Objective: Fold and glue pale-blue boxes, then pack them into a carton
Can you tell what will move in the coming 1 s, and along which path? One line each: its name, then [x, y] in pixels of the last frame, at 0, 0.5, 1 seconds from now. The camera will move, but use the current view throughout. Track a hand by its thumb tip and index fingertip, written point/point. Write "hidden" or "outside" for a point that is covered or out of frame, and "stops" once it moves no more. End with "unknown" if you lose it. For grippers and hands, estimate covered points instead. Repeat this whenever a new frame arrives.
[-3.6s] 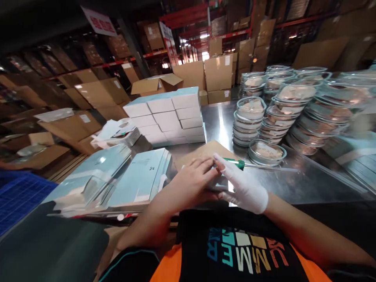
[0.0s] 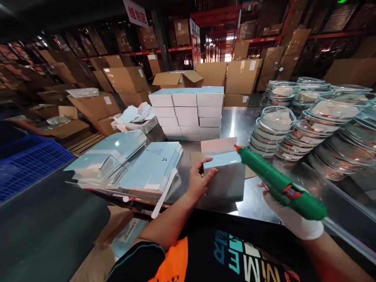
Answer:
left hand: [216, 168]/[211, 160] [224, 176]/[217, 165] [214, 167]/[211, 161]

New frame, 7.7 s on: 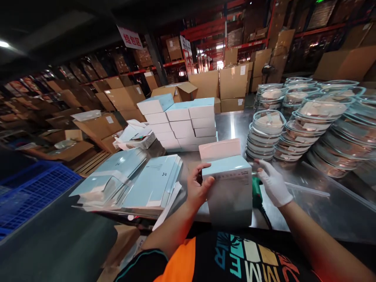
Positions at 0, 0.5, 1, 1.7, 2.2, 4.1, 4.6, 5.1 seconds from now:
green hot glue gun: [256, 190] [256, 190] [256, 190] [256, 190] [256, 190] [235, 183] [253, 170] [249, 177]
pale-blue box: [228, 188] [232, 190] [229, 178] [211, 154] [239, 183] [216, 177] [212, 182] [219, 179]
lidded glass food container: [269, 123] [269, 123] [269, 123] [278, 106] [244, 166] hidden hidden hidden
left hand: [214, 177]/[209, 166] [222, 184]/[219, 171] [230, 198]/[234, 173] [200, 177]/[188, 162] [227, 212]/[216, 188] [217, 186]/[210, 176] [210, 182]/[205, 173] [212, 182]/[211, 174]
right hand: [253, 166]/[253, 164] [246, 187]/[242, 175] [237, 193]/[227, 175] [292, 105]/[292, 114] [251, 167]/[248, 152] [230, 190]/[232, 191] [249, 168]/[245, 177] [230, 167]/[227, 162]

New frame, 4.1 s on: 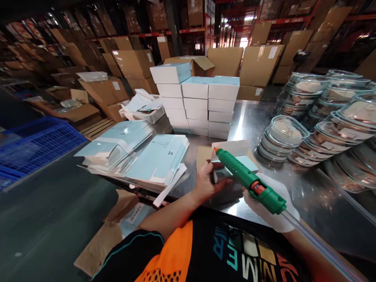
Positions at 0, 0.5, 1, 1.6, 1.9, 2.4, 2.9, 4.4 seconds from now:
green hot glue gun: [248, 179] [266, 169] [258, 174] stops
pale-blue box: [234, 171] [229, 174] [234, 172] [231, 181] [233, 182] [242, 132] [200, 76] [198, 72]
pale-blue box: [160, 158] [160, 158] [160, 158] [160, 158] [160, 158] [160, 158] [160, 158] [239, 183]
left hand: [231, 179]/[223, 167] [224, 174]/[217, 162] [226, 174]/[224, 165] [225, 183]/[225, 179] [222, 190]/[216, 157] [224, 150]/[217, 146] [186, 60]/[186, 69] [242, 180]/[216, 138]
right hand: [244, 187]/[246, 187] [267, 167]/[257, 175] [247, 162]/[243, 155] [242, 182]/[234, 179] [240, 185]/[247, 163] [266, 173]/[274, 159] [275, 200]/[274, 194] [290, 197]/[255, 169]

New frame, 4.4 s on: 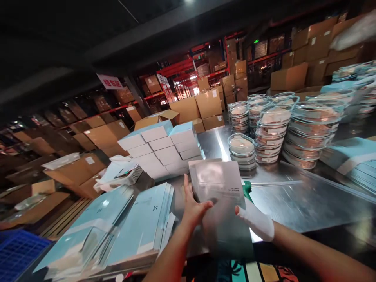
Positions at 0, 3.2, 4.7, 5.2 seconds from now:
green hot glue gun: [247, 190] hidden [237, 191] [237, 191]
pale-blue box: [222, 205] [210, 205] [176, 163] [206, 176]
left hand: [214, 202]/[184, 174] [189, 193]/[190, 183] [159, 184]/[144, 179] [199, 200]/[188, 188]

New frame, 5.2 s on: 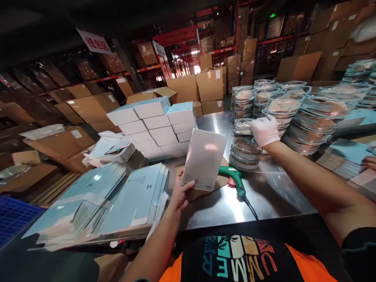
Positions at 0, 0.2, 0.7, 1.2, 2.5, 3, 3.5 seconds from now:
pale-blue box: [203, 161] [206, 163] [219, 179] [212, 181] [207, 180] [208, 184] [208, 186]
lidded glass food container: [248, 128] [246, 124] [216, 169] hidden hidden hidden hidden
left hand: [195, 182]/[184, 171] [198, 186]/[184, 172] [215, 205]/[205, 188] [204, 190]/[195, 173] [207, 185]/[199, 176] [204, 185]/[196, 176] [198, 183]/[195, 176]
right hand: [252, 126]/[250, 130] [259, 119]/[257, 122] [234, 167]/[238, 143] [223, 170]/[226, 163] unknown

